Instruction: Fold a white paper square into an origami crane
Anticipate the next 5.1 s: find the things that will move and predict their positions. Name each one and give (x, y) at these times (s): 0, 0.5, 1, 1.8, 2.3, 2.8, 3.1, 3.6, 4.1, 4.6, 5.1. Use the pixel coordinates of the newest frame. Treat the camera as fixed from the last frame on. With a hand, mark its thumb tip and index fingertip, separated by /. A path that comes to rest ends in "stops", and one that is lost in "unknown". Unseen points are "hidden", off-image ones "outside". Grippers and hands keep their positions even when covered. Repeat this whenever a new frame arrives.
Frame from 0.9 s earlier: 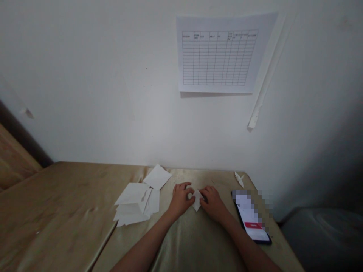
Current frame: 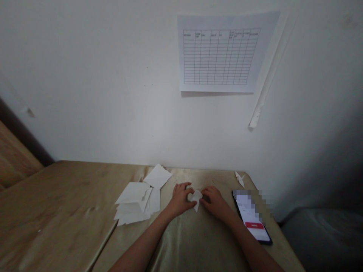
left hand: (195, 205)/(195, 194) (197, 210)/(195, 194) (197, 212)/(194, 194) (197, 213)/(195, 195) (197, 213)/(195, 195) (197, 213)/(195, 194) (196, 198)/(195, 192) (195, 192)/(196, 192) (197, 198)/(196, 192) stops

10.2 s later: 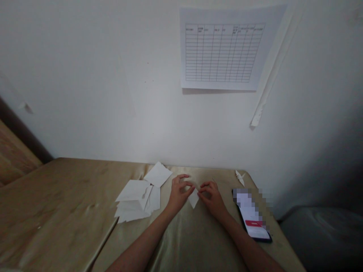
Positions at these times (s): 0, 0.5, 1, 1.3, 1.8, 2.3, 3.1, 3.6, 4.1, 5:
left hand: (194, 187)/(194, 187) (197, 191)/(197, 190) (197, 192)/(197, 191) (194, 190)/(194, 190) (192, 186)/(193, 187) (195, 189)/(196, 189) (191, 191)/(194, 188) (192, 197)/(193, 195) stops
right hand: (199, 193)/(199, 194) (198, 194)/(197, 195) (197, 194)/(197, 195) (198, 194)/(198, 196) (198, 194)/(198, 195) (198, 193)/(198, 194) (205, 188)/(203, 190) (203, 193)/(201, 193) (201, 195)/(199, 195) (201, 196)/(200, 196)

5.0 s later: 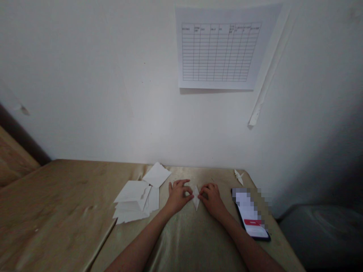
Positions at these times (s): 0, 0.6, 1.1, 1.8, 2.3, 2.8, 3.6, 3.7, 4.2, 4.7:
small folded white origami paper: (196, 197) (196, 198) (196, 197) (194, 195) (193, 192) stops
left hand: (192, 197)/(192, 196) (193, 197)/(192, 196) (192, 197)/(192, 196) (189, 194)/(189, 194) (189, 192)/(188, 194) (189, 189)/(189, 191) (188, 186)/(189, 187) (188, 186)/(189, 186) (186, 183)/(188, 180) (188, 184)/(188, 185)
right hand: (200, 196)/(199, 196) (195, 199)/(199, 195) (195, 202)/(198, 194) (198, 206)/(199, 191) (197, 197)/(194, 194) stops

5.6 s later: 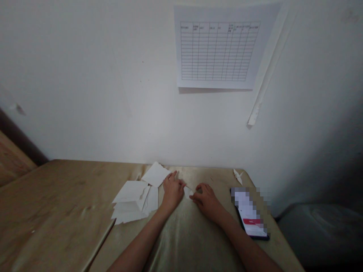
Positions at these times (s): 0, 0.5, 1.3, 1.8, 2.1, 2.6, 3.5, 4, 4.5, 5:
left hand: (182, 185)/(183, 185) (182, 184)/(182, 186) (186, 187)/(190, 180) (191, 196)/(195, 186) unknown
right hand: (194, 200)/(190, 198) (195, 200)/(191, 198) (198, 196)/(197, 195) stops

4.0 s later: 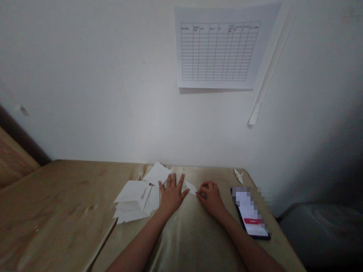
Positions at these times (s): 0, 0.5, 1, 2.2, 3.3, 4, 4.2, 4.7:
left hand: (187, 189)/(183, 175) (194, 195)/(196, 184) (192, 191)/(191, 180) (189, 190)/(191, 178) (193, 192)/(188, 179) (188, 189)/(184, 175) (188, 190)/(188, 181) (184, 189)/(186, 185)

